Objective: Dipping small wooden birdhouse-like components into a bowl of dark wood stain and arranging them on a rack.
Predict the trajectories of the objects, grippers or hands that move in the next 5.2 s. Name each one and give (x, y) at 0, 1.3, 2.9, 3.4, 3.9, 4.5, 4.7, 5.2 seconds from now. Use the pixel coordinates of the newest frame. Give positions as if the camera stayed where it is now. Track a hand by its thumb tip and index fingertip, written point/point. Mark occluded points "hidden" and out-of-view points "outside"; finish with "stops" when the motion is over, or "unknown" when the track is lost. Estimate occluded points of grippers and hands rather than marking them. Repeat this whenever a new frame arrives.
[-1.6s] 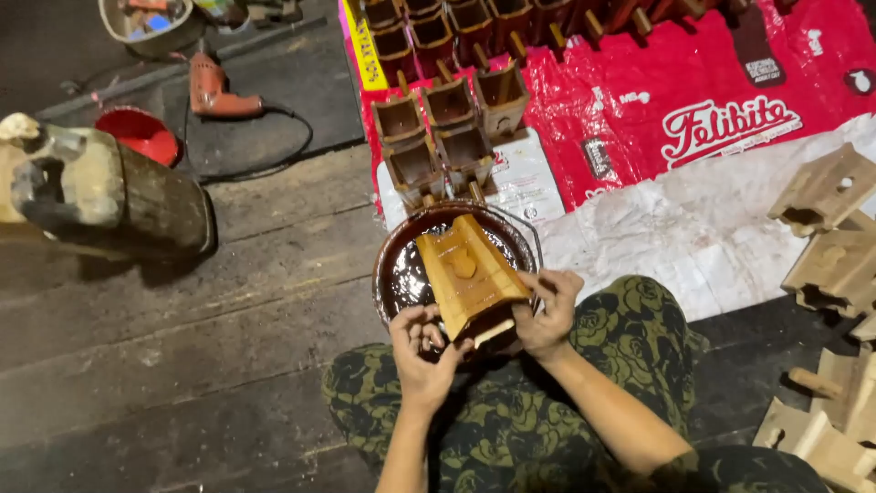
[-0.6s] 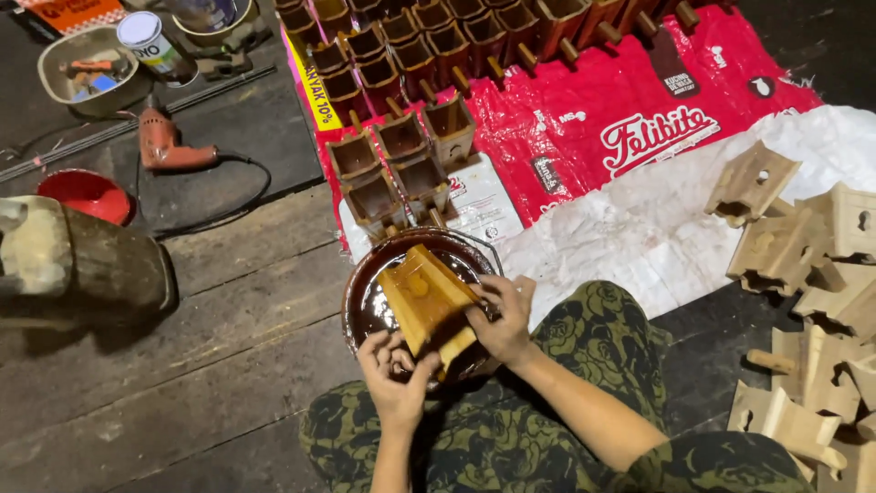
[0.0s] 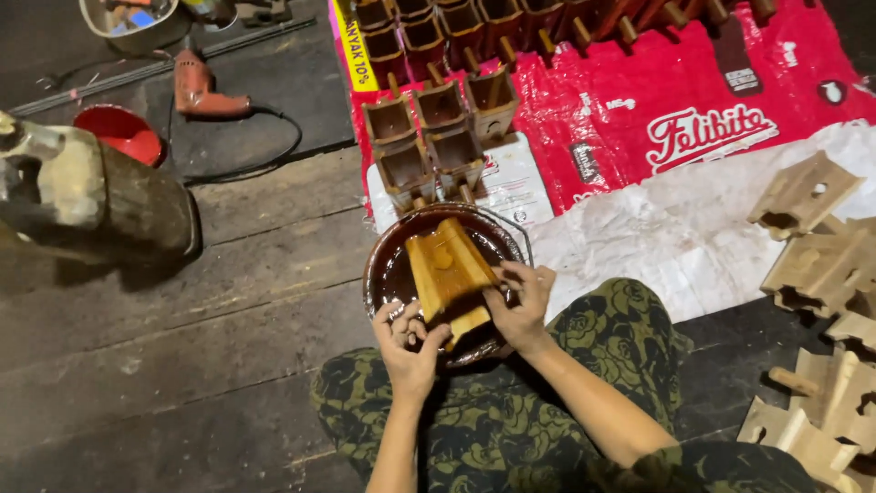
tapered wooden birdhouse piece with peg: (450, 277) (509, 144) (502, 134) stops
tapered wooden birdhouse piece with peg: (821, 271) (821, 271) (821, 271) (787, 271) (530, 259) (437, 297) (439, 299) (452, 261)
left hand: (448, 327)/(399, 306) (353, 311)/(322, 312) unknown
right hand: (486, 284)/(503, 262) (521, 119)/(538, 121) (795, 261)/(857, 299) (805, 282)/(800, 297) (554, 310)/(604, 259) (504, 287)/(511, 231) (504, 291)/(501, 258) (489, 268)/(497, 247)

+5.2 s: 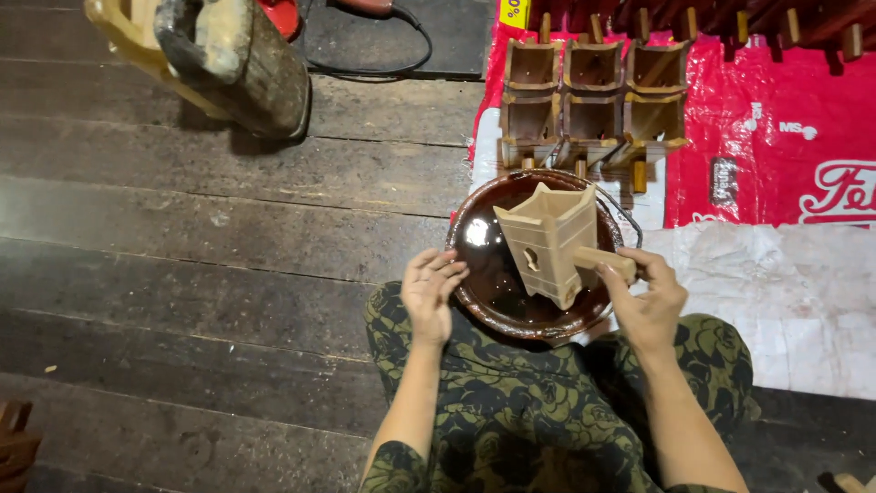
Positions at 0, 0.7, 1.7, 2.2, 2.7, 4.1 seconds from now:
tapered wooden birdhouse piece with peg: (550, 244) (543, 251) (525, 250) (528, 267) (541, 249) (546, 250)
left hand: (441, 271)/(433, 250) (387, 281)/(409, 258) (386, 279)/(409, 258) (386, 278)/(408, 258) (486, 253)/(458, 235) (540, 265)/(493, 247)
right hand: (600, 268)/(619, 250) (557, 272)/(577, 262) (539, 253)/(545, 250) (533, 248)/(538, 245) (571, 270)/(586, 260) (620, 274)/(629, 267)

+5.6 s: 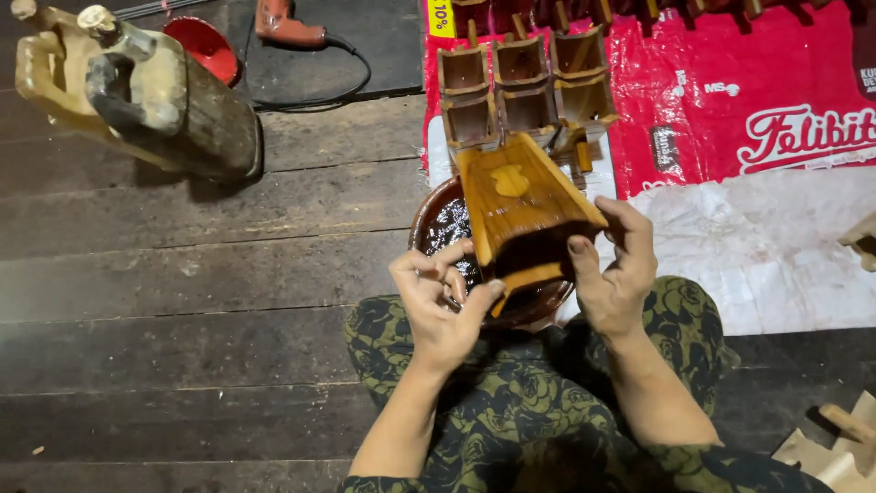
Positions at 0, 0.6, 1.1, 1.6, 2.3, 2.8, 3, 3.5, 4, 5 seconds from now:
tapered wooden birdhouse piece with peg: (527, 216) (514, 257) (524, 252) (519, 262) (526, 250) (521, 256) (517, 253) (523, 251) (517, 257) (516, 245)
left hand: (496, 280)/(432, 267) (492, 291)/(449, 260) (503, 311)/(454, 269) (498, 297)/(459, 266) (506, 307)/(464, 272) (502, 301)/(467, 274) (496, 295)/(464, 270) (506, 308)/(463, 275) (501, 310)/(461, 281) (508, 274)/(464, 242)
right hand: (573, 236)/(603, 198) (542, 252)/(567, 240) (555, 272)/(589, 259) (550, 255)/(577, 247) (561, 267)/(596, 258) (557, 260)/(582, 253) (546, 258)/(571, 249) (558, 269)/(585, 255) (550, 268)/(578, 258) (575, 241)/(588, 221)

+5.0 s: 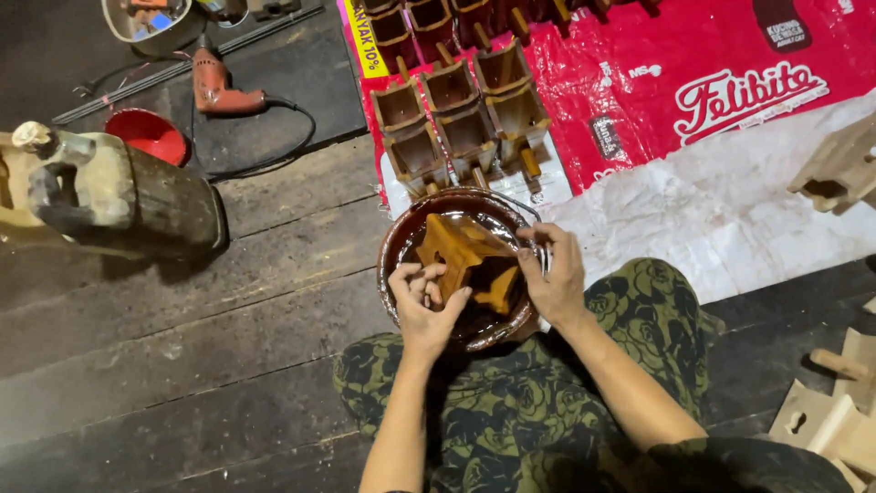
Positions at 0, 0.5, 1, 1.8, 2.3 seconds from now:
tapered wooden birdhouse piece with peg: (468, 262) (457, 264) (479, 279) (467, 261) (477, 267)
left hand: (467, 290)/(419, 269) (474, 284)/(435, 240) (425, 251)/(399, 236) (454, 285)/(396, 277) (459, 287)/(410, 276)
right hand: (521, 246)/(529, 225) (470, 274)/(430, 232) (490, 257)/(472, 207) (491, 242)/(508, 211) (500, 245)/(519, 223)

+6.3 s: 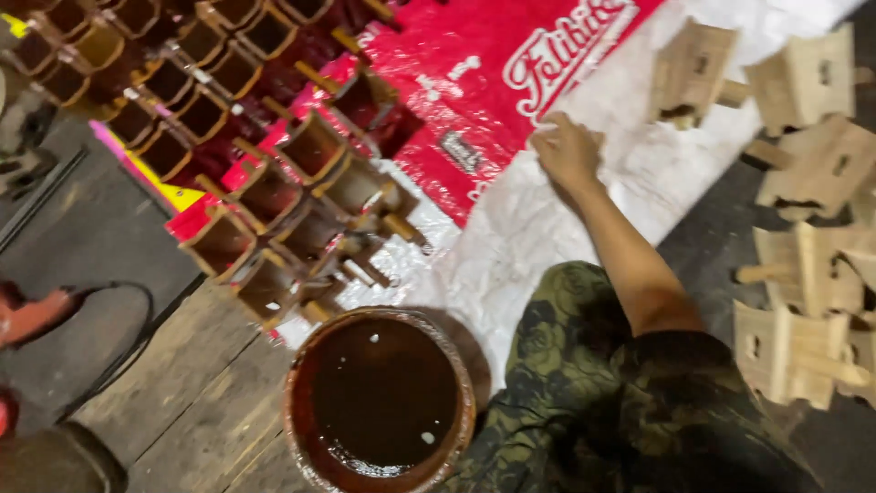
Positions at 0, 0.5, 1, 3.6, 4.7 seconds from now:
tapered wooden birdhouse piece with peg: (691, 73) (691, 73) (677, 99) (292, 484) (370, 419)
right hand: (534, 135)/(543, 119) (686, 122)/(734, 104) (710, 108)/(722, 105) (369, 102)/(368, 91) (412, 419)/(403, 405)

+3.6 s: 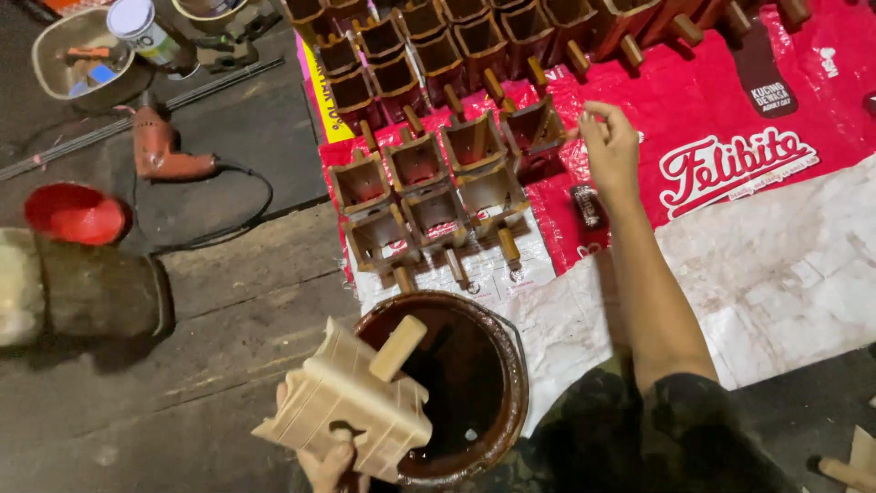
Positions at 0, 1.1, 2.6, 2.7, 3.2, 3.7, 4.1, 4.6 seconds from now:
tapered wooden birdhouse piece with peg: (349, 404) (422, 396) (406, 385) (406, 383) (404, 395) (422, 394) (412, 392) (407, 385)
left hand: (351, 433)/(284, 393) outside/(279, 466) outside/(300, 438) outside/(301, 437) outside/(301, 438) (338, 460)/(323, 445) (370, 424)/(360, 415) (394, 421)/(361, 412)
right hand: (583, 119)/(581, 111) (470, 410)/(472, 393) (429, 383)/(434, 388) (428, 382)/(433, 384) (417, 380)/(420, 373) (445, 410)/(451, 391) (465, 438)/(474, 426) (473, 449)/(479, 429)

